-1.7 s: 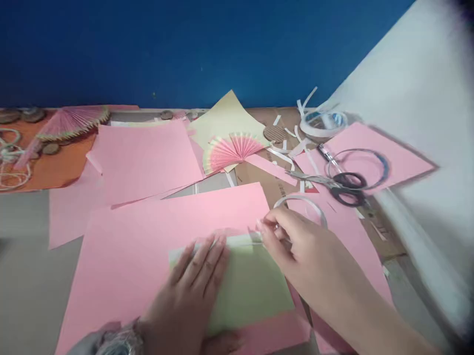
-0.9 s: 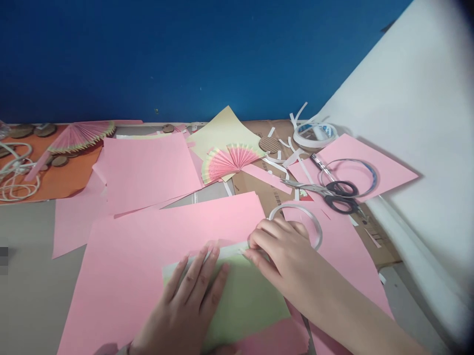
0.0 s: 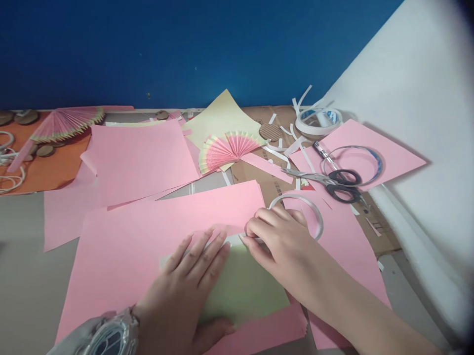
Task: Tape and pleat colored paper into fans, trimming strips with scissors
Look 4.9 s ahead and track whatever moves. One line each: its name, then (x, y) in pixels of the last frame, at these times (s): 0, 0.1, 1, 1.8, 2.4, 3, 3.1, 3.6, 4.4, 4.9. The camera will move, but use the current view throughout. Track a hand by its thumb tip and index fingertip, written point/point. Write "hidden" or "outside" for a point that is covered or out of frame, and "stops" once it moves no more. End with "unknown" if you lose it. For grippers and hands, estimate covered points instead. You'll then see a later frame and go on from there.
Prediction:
thin white tape roll: (296, 218) (297, 218) (299, 218) (300, 217) (309, 225) (306, 254) (305, 255) hidden hidden hidden
left hand: (234, 315)/(231, 249) (235, 318)/(232, 248) (233, 309)/(229, 247) (243, 298)/(239, 237) (239, 293)/(243, 243) (239, 294)/(243, 243) (238, 294)/(243, 243) (239, 294)/(243, 243) (239, 297)/(244, 242) (247, 325)/(248, 244)
right hand: (252, 233)/(256, 246) (253, 233)/(257, 247) (252, 232)/(253, 243) (252, 232)/(255, 244) (260, 229)/(263, 242) (265, 238)/(271, 238) (264, 236)/(272, 240) (264, 231)/(277, 241) (265, 228)/(274, 240) (264, 231)/(275, 244)

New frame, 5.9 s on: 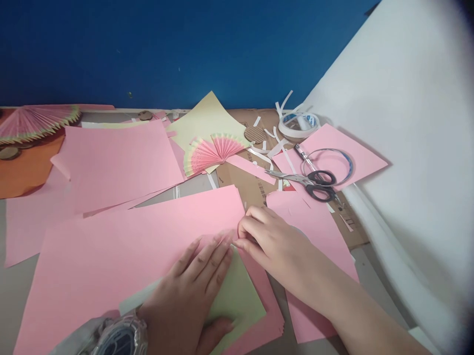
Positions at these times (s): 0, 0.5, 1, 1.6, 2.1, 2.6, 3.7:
light green paper sheet: (200, 306) (199, 307) (201, 305) (220, 302) (220, 294) (221, 285) (214, 297)
left hand: (237, 315)/(235, 253) (235, 316)/(235, 252) (236, 318)/(232, 253) (209, 273)/(211, 263) (207, 268)/(208, 277) (217, 262)/(206, 276) (212, 262)/(201, 279)
right hand: (244, 237)/(248, 248) (244, 237)/(248, 246) (244, 233)/(251, 247) (236, 257)/(235, 250) (240, 251)/(237, 253) (255, 210)/(242, 197) unknown

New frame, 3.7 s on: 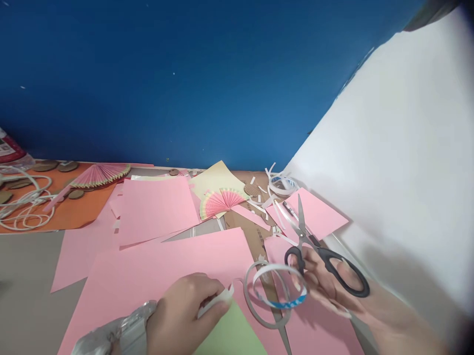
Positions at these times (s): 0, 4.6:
left hand: (223, 296)/(213, 315) (224, 283)/(222, 312)

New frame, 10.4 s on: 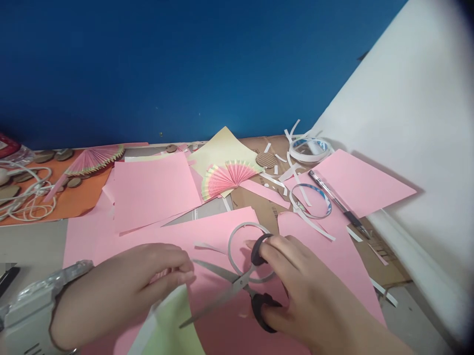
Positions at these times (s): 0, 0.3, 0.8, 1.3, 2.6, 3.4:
light green paper sheet: hidden (139, 321) (156, 312) stops
thin white tape roll: (253, 252) (253, 252) (253, 252) (253, 252) (253, 242) (256, 238)
black-handled scissors: (243, 282) (273, 249) (300, 204) (298, 203) stops
right hand: (270, 283)/(255, 264) (277, 251)/(273, 239) (308, 213)/(312, 204) (307, 211)/(312, 205) (245, 263)/(254, 271) (250, 259)/(255, 268)

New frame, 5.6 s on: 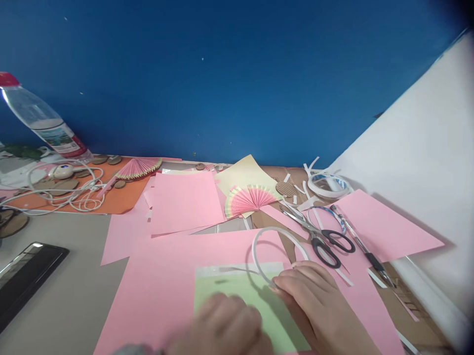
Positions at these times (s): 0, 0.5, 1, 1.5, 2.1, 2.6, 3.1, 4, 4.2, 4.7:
light green paper sheet: (244, 301) (244, 301) (244, 301) (244, 301) (244, 301) (244, 301) (244, 301) (259, 327) stops
thin white tape roll: (281, 259) (271, 264) (267, 266) (269, 266) (284, 263) (281, 250) (279, 260) stops
right hand: (287, 286)/(277, 291) (288, 293)/(268, 299) (281, 296)/(265, 307) (277, 288)/(270, 297) (289, 281)/(287, 290) (271, 299)/(261, 262) (230, 306)/(225, 325) (230, 307)/(232, 324) (229, 308)/(229, 321) (226, 309)/(227, 321)

